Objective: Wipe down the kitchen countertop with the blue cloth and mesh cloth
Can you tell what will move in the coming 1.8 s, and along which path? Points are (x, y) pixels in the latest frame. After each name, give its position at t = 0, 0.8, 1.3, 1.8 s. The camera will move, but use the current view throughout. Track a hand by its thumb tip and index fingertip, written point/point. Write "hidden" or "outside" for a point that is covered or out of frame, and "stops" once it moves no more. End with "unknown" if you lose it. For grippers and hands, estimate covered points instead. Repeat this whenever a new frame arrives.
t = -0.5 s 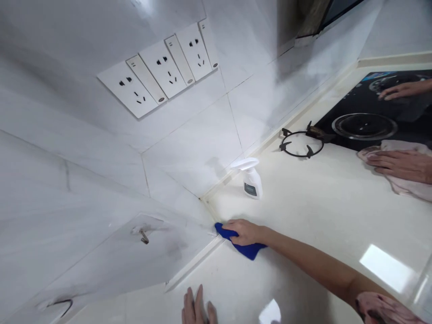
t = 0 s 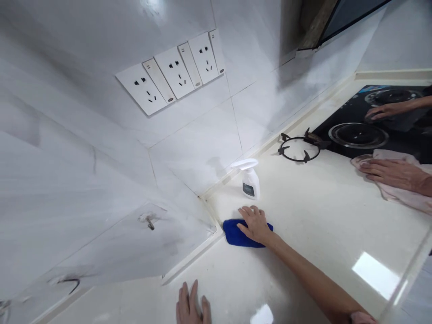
blue cloth: (244, 233) (267, 306) outside outside
right hand: (239, 225)/(238, 214) outside outside outside/(243, 307)

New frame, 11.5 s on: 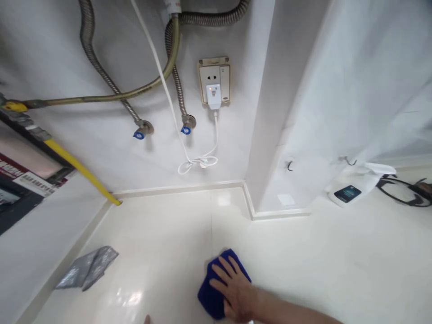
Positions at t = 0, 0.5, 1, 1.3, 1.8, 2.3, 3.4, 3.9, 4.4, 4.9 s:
blue cloth: (223, 283) (213, 203) (202, 264) outside (272, 282) outside outside outside stops
right hand: (221, 303)/(209, 277) (211, 210)/(208, 200) (201, 280)/(192, 261) outside (271, 297)/(262, 270) outside outside outside outside outside

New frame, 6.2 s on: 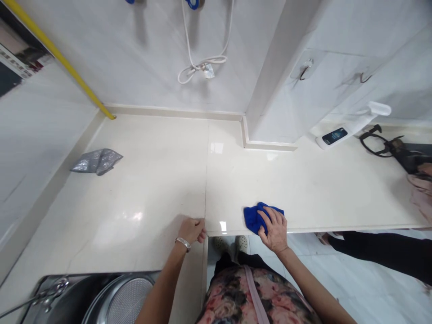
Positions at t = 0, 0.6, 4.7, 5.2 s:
blue cloth: (262, 218) (239, 219) (310, 171) (300, 157)
right hand: (262, 226)/(257, 212) (231, 229)/(229, 212) (302, 168)/(308, 164) (294, 153)/(300, 150)

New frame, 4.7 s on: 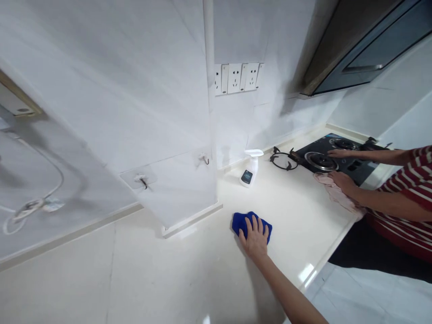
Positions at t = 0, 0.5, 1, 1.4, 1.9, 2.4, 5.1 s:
blue cloth: (251, 227) (236, 215) (211, 238) (149, 279) (145, 228) (145, 251) (153, 237)
right hand: (243, 230)/(247, 218) (228, 215)/(233, 205) (201, 245)/(206, 229) (146, 304)/(135, 287) (136, 241)/(136, 227) (135, 266)/(136, 247) (253, 311)/(247, 293)

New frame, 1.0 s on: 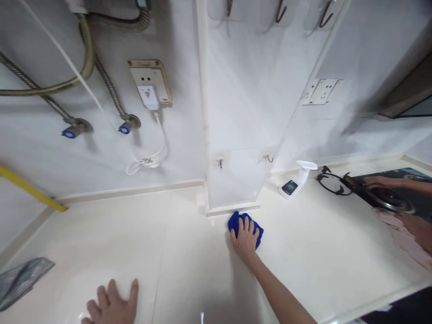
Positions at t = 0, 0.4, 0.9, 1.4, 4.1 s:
blue cloth: (244, 229) (191, 240) (191, 201) (189, 218) (197, 210)
right hand: (234, 231)/(240, 219) (187, 257)/(181, 241) (183, 208)/(184, 198) (181, 226)/(183, 212) (274, 310)/(270, 292)

